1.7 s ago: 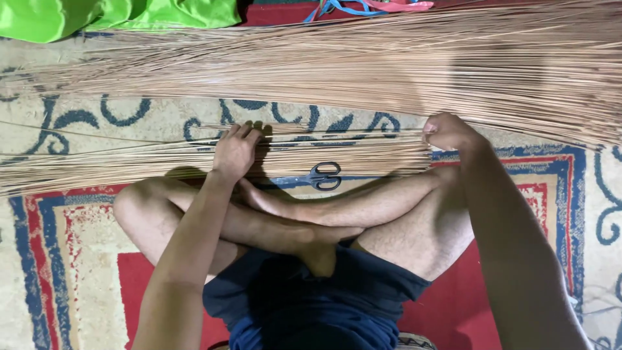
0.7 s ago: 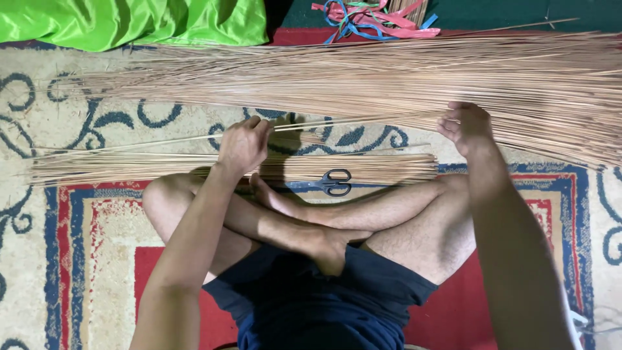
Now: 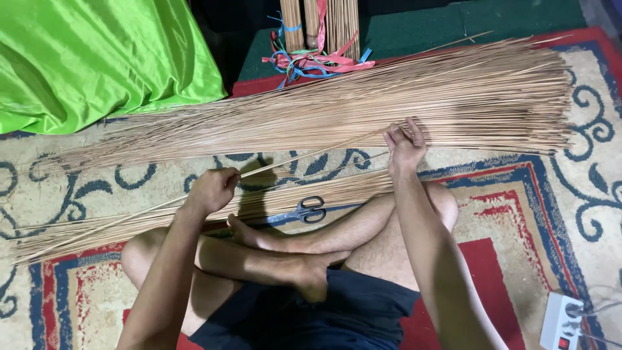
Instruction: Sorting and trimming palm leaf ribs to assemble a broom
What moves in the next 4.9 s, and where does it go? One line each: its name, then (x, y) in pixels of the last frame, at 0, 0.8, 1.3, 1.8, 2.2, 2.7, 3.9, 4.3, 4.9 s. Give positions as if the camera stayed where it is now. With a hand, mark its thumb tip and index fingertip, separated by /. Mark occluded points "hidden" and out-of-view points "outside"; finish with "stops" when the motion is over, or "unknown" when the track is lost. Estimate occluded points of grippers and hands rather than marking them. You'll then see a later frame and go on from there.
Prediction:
few thin palm leaf ribs: (216, 186) (215, 184) (213, 187) (252, 186) (290, 175) (331, 177) (391, 170) (393, 177) (387, 177)
left hand: (233, 180)/(235, 182) (232, 178)/(235, 183) (242, 178)/(241, 182) (282, 187)/(285, 186) (258, 186)/(261, 183) (292, 193)/(295, 187) (254, 191)/(254, 187) (286, 193)/(290, 192) (272, 185)/(275, 177)
right hand: (392, 126)/(408, 118) (393, 126)/(403, 120) (395, 124)/(417, 117) (305, 184)/(300, 181) (344, 173)/(339, 173) (327, 181)/(322, 180) (360, 173)/(361, 179) (316, 184)/(315, 192) (305, 181)/(306, 186)

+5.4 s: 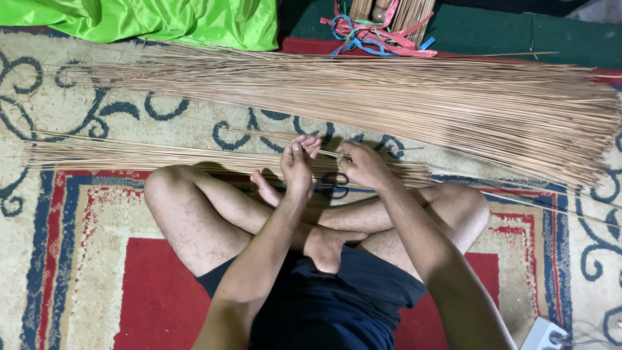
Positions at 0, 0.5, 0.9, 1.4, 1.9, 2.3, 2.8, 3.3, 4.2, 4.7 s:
black-handled scissors: (324, 186) (324, 188) (345, 198) (347, 165) (323, 170) (324, 170) (325, 168) (325, 160) (322, 173) (324, 190)
few thin palm leaf ribs: (428, 179) (427, 177) (418, 174) (420, 197) (418, 201) (415, 201) (417, 200) (424, 202) (421, 211) (409, 196)
left hand: (295, 145)/(303, 136) (288, 144)/(296, 135) (279, 141)/(287, 133) (296, 152)/(307, 148) (301, 157)/(311, 150) (302, 158)/(310, 151) (301, 159)/(309, 153) (306, 160)/(317, 163) (292, 179)/(303, 171) (264, 157)/(274, 149)
right hand: (340, 160)/(337, 158) (336, 187)/(333, 181) (361, 218)/(367, 206) (350, 188)/(364, 176) (330, 190)/(350, 170) (329, 186)/(347, 168) (329, 186)/(348, 172) (328, 170)/(338, 159) (334, 181)/(341, 167) (342, 171)/(344, 185)

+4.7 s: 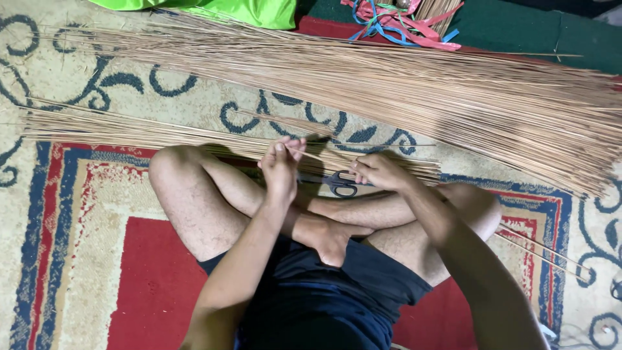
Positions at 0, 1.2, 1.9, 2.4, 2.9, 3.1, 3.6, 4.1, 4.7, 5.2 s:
few thin palm leaf ribs: (423, 196) (321, 132) (266, 129) (249, 141) (247, 142) (246, 143) hidden hidden hidden hidden
left hand: (276, 145)/(287, 137) (269, 134)/(276, 127) (250, 135)/(248, 132) (282, 156)/(288, 152) (289, 153)/(287, 150) (289, 154)/(287, 150) (295, 158)/(288, 146) (282, 111)/(285, 106) (298, 129)/(301, 125) (282, 81)/(279, 76)
right hand: (355, 165)/(355, 180) (378, 148)/(377, 147) (388, 152)/(387, 150) (370, 165)/(372, 165) (368, 170)/(369, 168) (374, 157)/(377, 144) (372, 159)/(376, 160) (369, 161)/(376, 153) (370, 153)/(376, 144) (346, 95)/(348, 87)

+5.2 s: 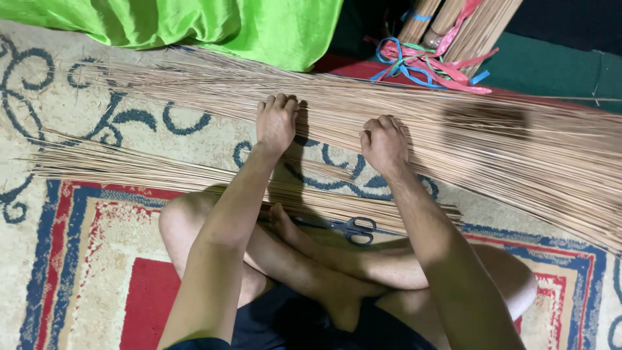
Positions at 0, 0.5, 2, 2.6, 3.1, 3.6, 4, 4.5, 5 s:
few thin palm leaf ribs: hidden hidden (293, 164) (255, 165) (265, 165) (254, 167) (257, 170) (266, 173) (268, 172)
left hand: (296, 115)/(294, 111) (285, 86)/(281, 87) (329, 175)/(331, 170) (276, 169)/(273, 167) (282, 172)/(283, 169) (278, 175)/(275, 172) (292, 175)/(290, 173) (291, 174)/(294, 175) (295, 171)/(295, 174)
right hand: (364, 135)/(366, 127) (353, 124)/(357, 118) (380, 175)/(383, 173) (451, 209)/(446, 206) (450, 197)/(450, 199) (447, 201)/(447, 201) (461, 205)/(456, 197) (477, 183)/(492, 173) (477, 180)/(490, 175)

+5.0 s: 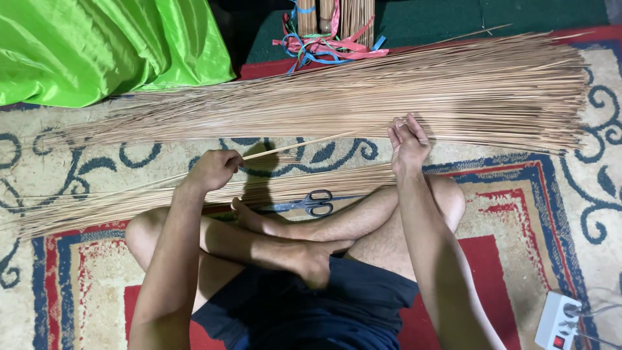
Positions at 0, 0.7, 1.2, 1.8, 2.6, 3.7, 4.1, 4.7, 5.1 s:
black-handled scissors: (305, 204) (305, 204) (305, 204) (305, 204) (305, 204) (305, 204) (305, 204) (314, 205) (317, 211)
few thin palm leaf ribs: (214, 167) (267, 165) (301, 163) (348, 162) (383, 161) (390, 175) (392, 176) (400, 173) (392, 173)
left hand: (238, 161)/(241, 165) (290, 171)/(292, 171) (262, 175)/(266, 173) (246, 178)/(246, 176) (250, 179)/(247, 178) (259, 163)/(260, 151) (280, 161)/(279, 147) (269, 162)/(273, 150) (260, 158)/(264, 147)
right hand: (397, 122)/(408, 115) (314, 169)/(313, 166) (343, 166)/(341, 165) (359, 167)/(358, 167) (358, 167)/(359, 168) (303, 172)/(301, 179) (307, 169)/(303, 177) (326, 211)/(327, 204) (330, 223)/(334, 209)

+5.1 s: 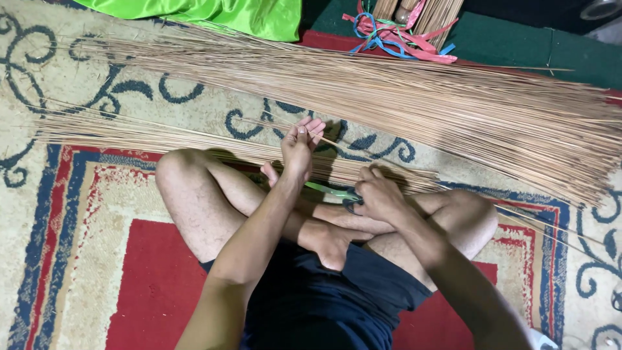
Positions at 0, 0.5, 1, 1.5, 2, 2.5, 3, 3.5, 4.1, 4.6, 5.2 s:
black-handled scissors: (343, 195) (354, 156) (317, 148) (312, 148) (311, 148) (308, 133) (308, 131) (312, 133) (314, 133) (320, 133) (319, 133)
few thin palm leaf ribs: (428, 179) (427, 192) (418, 184) (412, 183) (413, 184) (428, 183) stops
left hand: (301, 128)/(308, 118) (301, 142)/(309, 133) (309, 143)/(315, 134) (308, 146)/(315, 135) (308, 147)/(314, 136) (311, 140)/(320, 137) (321, 143)/(329, 144) (320, 142)/(328, 145) (315, 142)/(323, 143) (315, 141)/(325, 142) (319, 145)/(328, 147)
right hand: (354, 211)/(361, 198) (368, 176)/(375, 165) (328, 165)/(354, 150) (327, 169)/(347, 150) (324, 170)/(346, 153) (328, 144)/(330, 138) (320, 137)/(324, 127) (333, 142)/(332, 136) (335, 139)/(333, 132) (341, 135)/(344, 129) (336, 145)/(344, 137)

